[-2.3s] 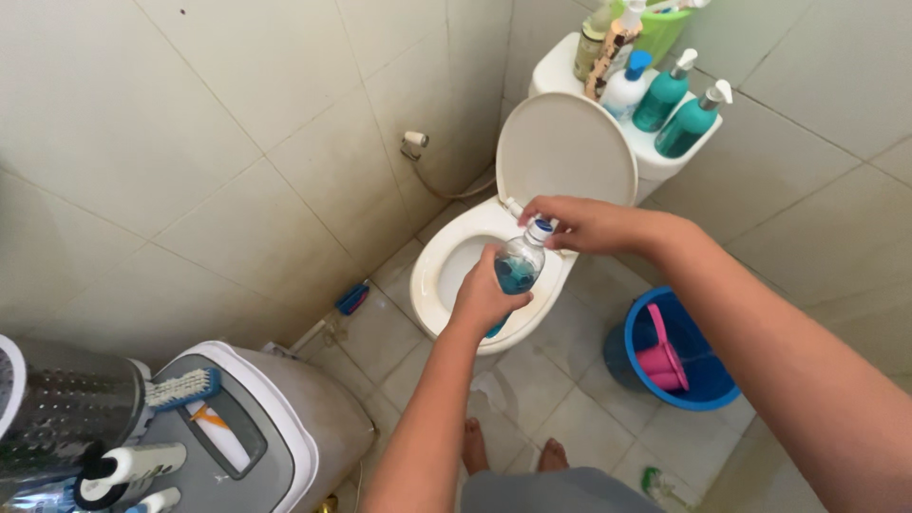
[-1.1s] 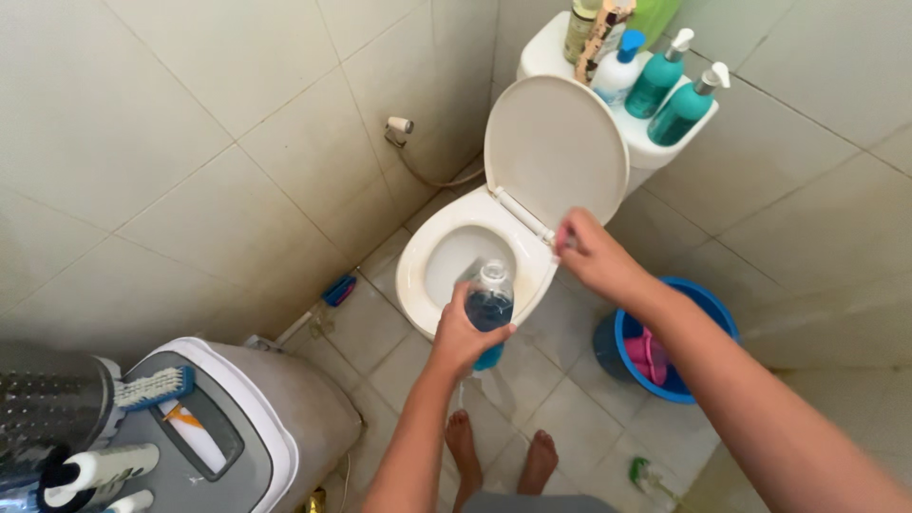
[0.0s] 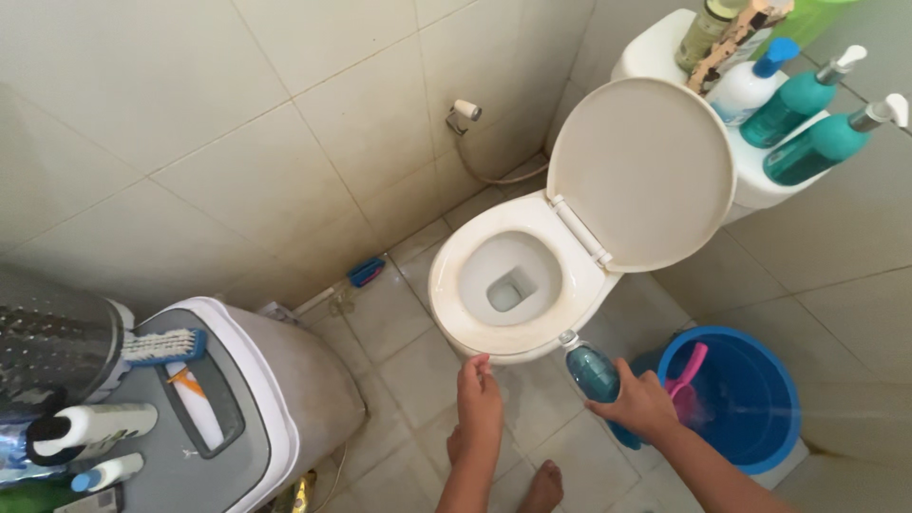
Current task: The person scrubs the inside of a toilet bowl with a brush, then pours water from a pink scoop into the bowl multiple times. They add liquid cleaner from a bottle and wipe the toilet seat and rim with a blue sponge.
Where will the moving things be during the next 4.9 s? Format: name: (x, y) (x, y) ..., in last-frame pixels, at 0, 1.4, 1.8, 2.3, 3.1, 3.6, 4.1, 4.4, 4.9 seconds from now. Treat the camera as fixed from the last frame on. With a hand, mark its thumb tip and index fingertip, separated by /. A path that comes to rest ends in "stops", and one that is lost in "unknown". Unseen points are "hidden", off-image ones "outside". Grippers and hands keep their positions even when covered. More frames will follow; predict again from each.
clear plastic bottle of blue cleaner: (598, 382) (564, 364) (513, 326) (495, 259) (570, 260) (591, 254) (599, 240) (604, 245) (578, 183)
white and blue bottle cap: hidden hidden hidden hidden (614, 212) (651, 194) (644, 202) (659, 208) (660, 111)
left hand: (485, 368)/(484, 361) (444, 353)/(441, 337) (433, 354)/(429, 338) (526, 267)/(473, 245) (586, 286)/(563, 231) (616, 282)/(602, 221) (603, 277)/(588, 215) (599, 280)/(596, 216) (587, 209)/(599, 136)
right hand: (587, 409)/(615, 363) (559, 389)/(577, 344) (506, 354)/(526, 307) (493, 305)/(505, 259) (614, 219)/(609, 204) (652, 209)/(642, 194) (647, 197)/(657, 205) (642, 207)/(656, 213) (663, 135)/(663, 99)

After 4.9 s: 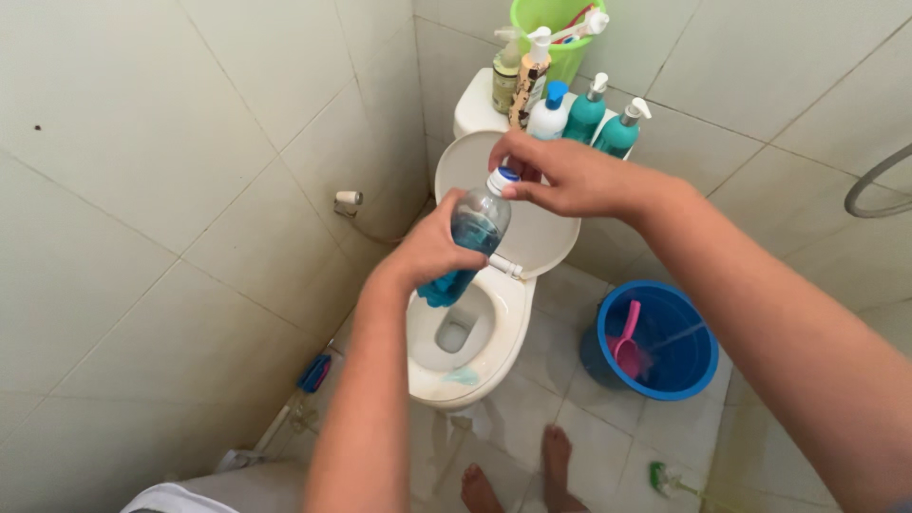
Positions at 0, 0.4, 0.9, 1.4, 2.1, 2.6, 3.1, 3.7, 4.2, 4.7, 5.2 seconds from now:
clear plastic bottle of blue cleaner: (469, 241) (480, 198) (523, 260) (530, 240) (793, 48) (665, 64) (641, 77) (639, 73) (640, 66) hidden hidden
white and blue bottle cap: (503, 178) (508, 150) (547, 201) (657, 119) outside (678, 26) (645, 57) (638, 55) (652, 31) hidden hidden
left hand: (482, 260)/(472, 199) (492, 223)/(466, 170) (545, 270)/(523, 214) (554, 245)/(532, 202) (782, 68)/(773, 5) (672, 54)/(662, 24) (646, 64)/(627, 32) (648, 75)/(630, 40) (610, 32)/outside (340, 299)/(328, 284) (339, 445)/(331, 440)
right hand: (511, 195)/(502, 167) (494, 157)/(513, 151) (530, 200)/(545, 187) (555, 176)/(563, 186) (777, 56)/outside (652, 77)/(671, 29) (621, 106)/(635, 57) (625, 101)/(630, 49) (651, 20)/outside (347, 302)/(329, 276) (344, 428)/(335, 419)

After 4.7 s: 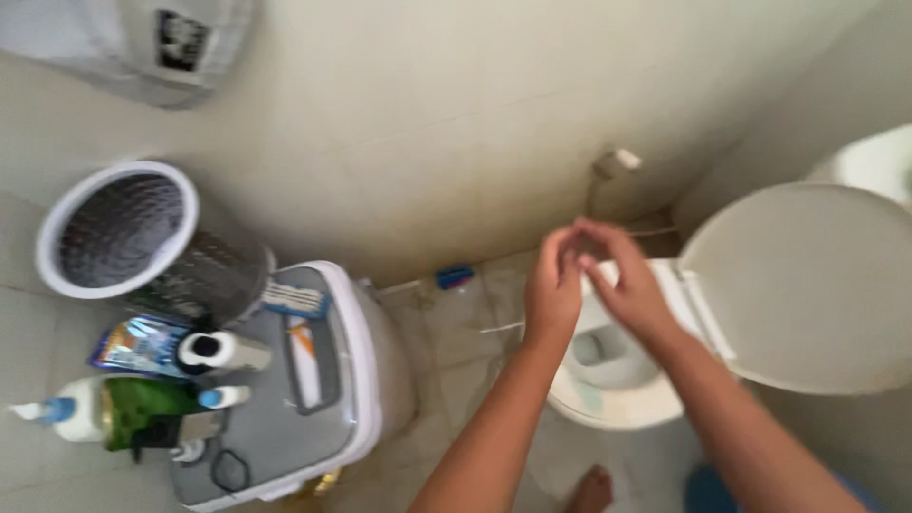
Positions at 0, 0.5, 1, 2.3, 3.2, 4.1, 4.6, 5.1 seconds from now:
blue scrub brush with handle: (455, 276) (455, 276) (467, 269) (552, 447) (603, 488) (617, 494) (613, 452) (628, 461)
pink heart-shaped water scoop: outside outside outside outside (699, 504) outside outside (732, 496)
left hand: (572, 251)/(571, 231) (437, 347)/(433, 339) (444, 309)/(448, 305) (544, 460)/(536, 460) (592, 473)/(590, 478) (630, 496)/(604, 486) (611, 455)/(608, 465) (627, 460)/(617, 456)
right hand: (582, 261)/(584, 225) (449, 339)/(447, 326) (460, 274)/(459, 269) (551, 462)/(560, 454) outside outside outside outside

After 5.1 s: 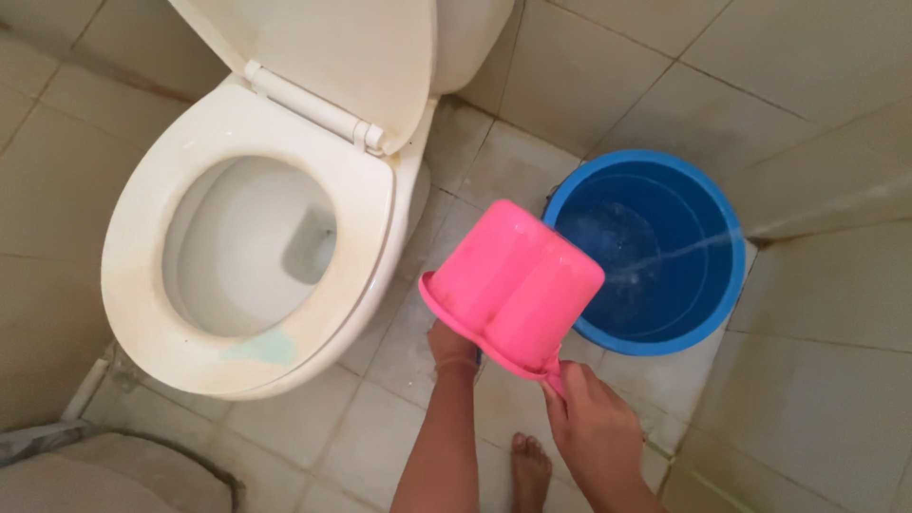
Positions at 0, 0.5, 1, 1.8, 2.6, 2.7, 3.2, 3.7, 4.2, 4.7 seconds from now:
blue scrub brush with handle: (468, 318) (482, 316) (478, 334) (286, 319) (281, 315) (347, 296) (221, 339) (175, 322) (232, 208) (258, 337)
pink heart-shaped water scoop: (513, 291) (583, 265) (588, 223) stops
left hand: (470, 315)/(462, 320) (488, 322)/(481, 316) (406, 359)/(396, 331) (231, 358)/(234, 343) (236, 323)/(208, 317) (237, 327)/(203, 317) (242, 329)/(209, 306) (226, 340)/(208, 331) (210, 350)/(194, 336) (194, 352)/(195, 338)
right hand: (543, 385)/(560, 376) (591, 290)/(607, 279) (473, 302)/(480, 294) (288, 335)/(306, 290) (275, 321)/(300, 287) (323, 312)/(356, 296) (225, 361)/(207, 313) (184, 335)/(156, 293) (237, 253)/(231, 215) (257, 359)/(249, 309)

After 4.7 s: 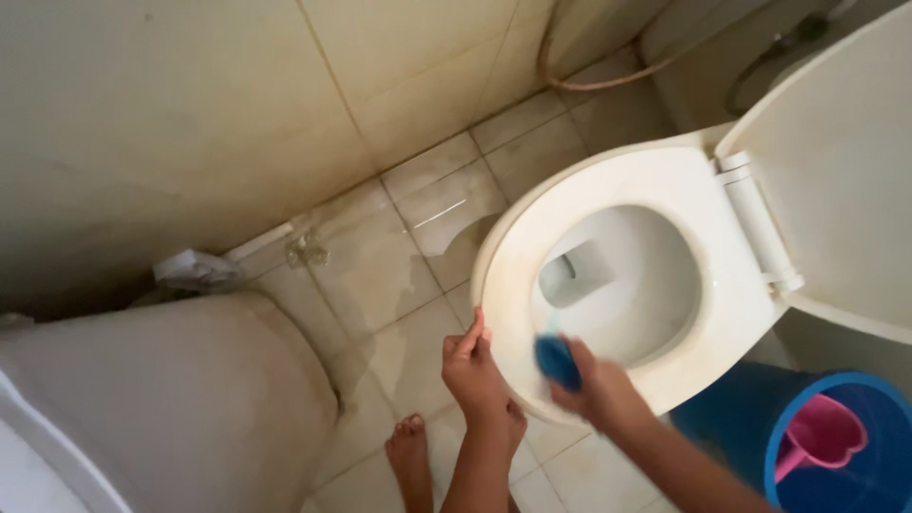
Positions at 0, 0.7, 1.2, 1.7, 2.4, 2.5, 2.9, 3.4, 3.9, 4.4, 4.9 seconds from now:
blue scrub brush with handle: (557, 363) (524, 336) (567, 342) (580, 344) (608, 379) (648, 357) (666, 336) (690, 175) (629, 174) (705, 154) (677, 150)
left hand: (489, 334)/(490, 319) (500, 325)/(498, 311) (507, 344)/(487, 305) (496, 342)/(485, 306) (491, 348)/(475, 306) (488, 350)/(472, 307) (488, 347)/(472, 308) (500, 346)/(483, 304) (575, 191)/(571, 162) (567, 199)/(575, 168) (573, 192)/(579, 167)
right hand: (548, 384)/(556, 328) (512, 354)/(541, 349) (566, 340)/(599, 323) (581, 350)/(604, 330) (619, 384)/(637, 339) (639, 371)/(659, 331) (649, 361)/(664, 324) (676, 198)/(707, 165) (626, 185)/(654, 154) (664, 161)/(692, 137) (653, 154)/(680, 129)

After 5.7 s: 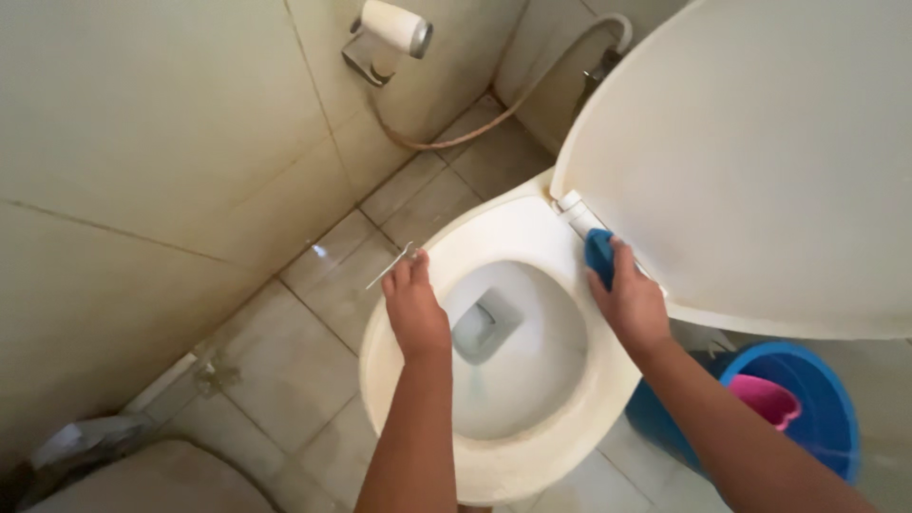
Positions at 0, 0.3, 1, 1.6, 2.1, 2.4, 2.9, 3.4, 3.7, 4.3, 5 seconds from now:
blue scrub brush with handle: (600, 256) (590, 214) (588, 157) (587, 151) (658, 153) (659, 148) (635, 171) (594, 126) (617, 113) (690, 60) outside
left hand: (421, 287)/(423, 253) (423, 292)/(423, 255) (430, 287)/(422, 256) (431, 290)/(419, 254) (433, 295)/(423, 259) (431, 293)/(420, 252) (432, 288)/(421, 256) (431, 297)/(419, 257) (423, 296)/(412, 256) (428, 299)/(419, 263) (677, 113)/(736, 26)
right hand: (587, 268)/(612, 234) (580, 233)/(596, 197) (569, 201)/(570, 194) (569, 198)/(555, 195) (621, 185)/(593, 147) (633, 176)/(597, 135) (609, 203)/(576, 167) (576, 174)/(576, 161) (585, 171)/(592, 167) (656, 113)/(652, 115) outside

